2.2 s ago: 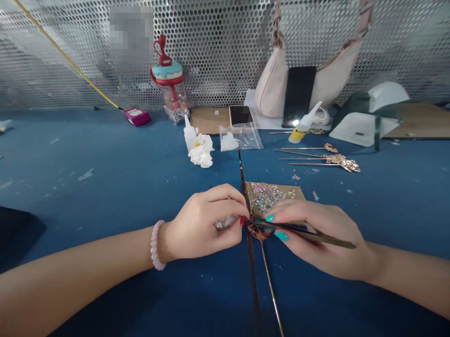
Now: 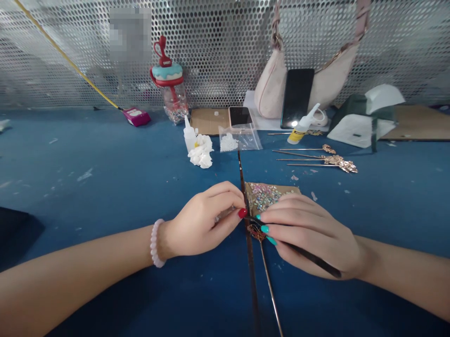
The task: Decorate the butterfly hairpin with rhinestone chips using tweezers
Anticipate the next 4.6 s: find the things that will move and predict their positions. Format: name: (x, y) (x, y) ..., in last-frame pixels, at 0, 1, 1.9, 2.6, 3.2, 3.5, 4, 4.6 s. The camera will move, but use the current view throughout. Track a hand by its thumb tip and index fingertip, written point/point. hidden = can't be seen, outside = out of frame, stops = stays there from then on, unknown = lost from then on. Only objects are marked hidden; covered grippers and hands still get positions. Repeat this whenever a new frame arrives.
metal tweezers: (298, 249) (309, 261) (307, 259) (310, 263) (306, 271) (313, 225) (308, 189) (312, 210)
left hand: (242, 210)/(247, 217) (249, 233)/(247, 243) (247, 237)/(248, 246) (246, 247)/(248, 254) (255, 244)/(253, 242) (254, 239)/(259, 227) (252, 269)/(267, 269) (250, 270)/(264, 270)
right hand: (276, 234)/(266, 236) (279, 245)/(271, 250) (277, 247)/(270, 251) (284, 264)/(271, 263) (279, 266)/(267, 263) (284, 219)/(276, 219) (300, 188)/(300, 188) (298, 207)/(290, 206)

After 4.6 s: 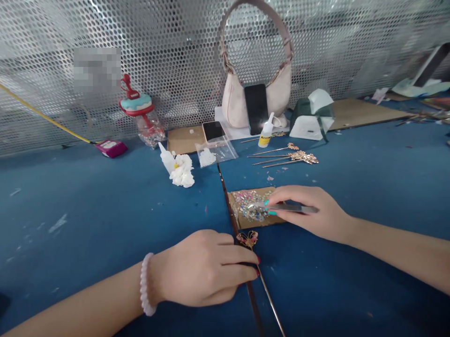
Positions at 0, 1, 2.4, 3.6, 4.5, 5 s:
metal tweezers: (286, 208) (294, 216) (293, 214) (295, 217) (297, 212) (291, 186)
right hand: (275, 207)/(269, 208) (281, 215)/(284, 224) (279, 212)/(280, 218) (279, 214)/(283, 223) (281, 211)/(283, 219) (278, 187)/(278, 191)

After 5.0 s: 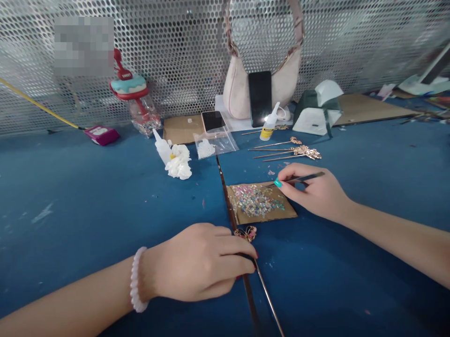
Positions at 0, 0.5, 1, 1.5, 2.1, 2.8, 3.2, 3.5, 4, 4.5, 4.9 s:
metal tweezers: (295, 181) (292, 182) (290, 182) (296, 191) (302, 192) (297, 184) (291, 189) (289, 192) (291, 190) (290, 205) (292, 208)
right hand: (280, 181)/(280, 185) (278, 183)/(278, 187) (278, 184)/(277, 187) (282, 191)/(279, 194) (284, 192)/(268, 190) (280, 189)/(276, 186) (283, 197)/(279, 196) (283, 199)/(278, 198) (282, 198)/(279, 197) (279, 208)/(276, 210) (280, 209)/(276, 214)

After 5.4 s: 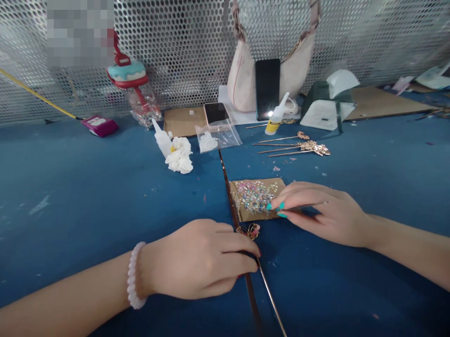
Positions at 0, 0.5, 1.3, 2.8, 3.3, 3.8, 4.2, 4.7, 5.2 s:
metal tweezers: (298, 207) (296, 203) (295, 200) (289, 173) (287, 174) (288, 173) (290, 169) (297, 177) (299, 180)
right hand: (284, 207)/(280, 212) (284, 204)/(281, 206) (282, 203)/(277, 204) (277, 182)/(276, 183) (275, 182)/(273, 183) (278, 180)/(278, 178) (279, 179)/(280, 175) (286, 186)/(284, 182) (289, 188)/(287, 185)

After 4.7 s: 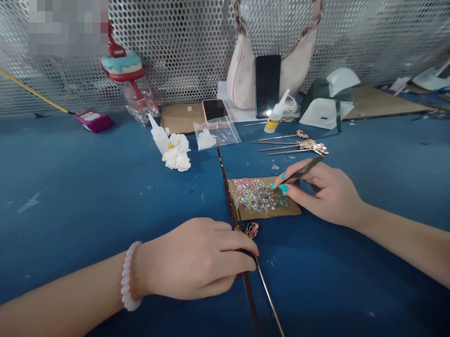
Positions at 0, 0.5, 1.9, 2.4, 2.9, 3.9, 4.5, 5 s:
metal tweezers: (297, 175) (299, 179) (301, 182) (313, 192) (301, 188) (289, 183) (290, 183) (285, 173)
left hand: (242, 268)/(255, 270) (241, 265)/(255, 268) (252, 256)/(258, 266) (240, 270)/(254, 269) stops
right hand: (285, 185)/(284, 180) (288, 187)/(286, 184) (293, 193)/(287, 187) (288, 194)/(283, 196) (282, 189)/(281, 192) (273, 183)/(271, 186) (273, 186)/(270, 188) (270, 175)/(268, 178)

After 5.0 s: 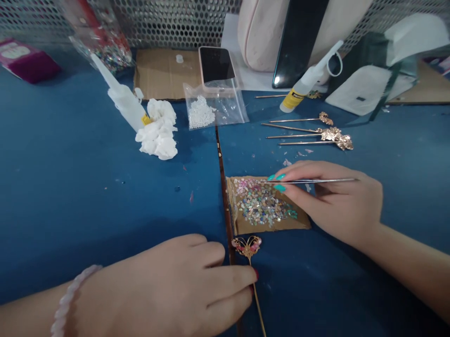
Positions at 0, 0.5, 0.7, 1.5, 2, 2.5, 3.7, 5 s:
metal tweezers: (308, 182) (308, 191) (306, 190) (297, 190) (302, 191) stops
right hand: (284, 180)/(282, 184) (279, 190)/(278, 195) (278, 188)/(277, 193) (269, 189)/(268, 192) stops

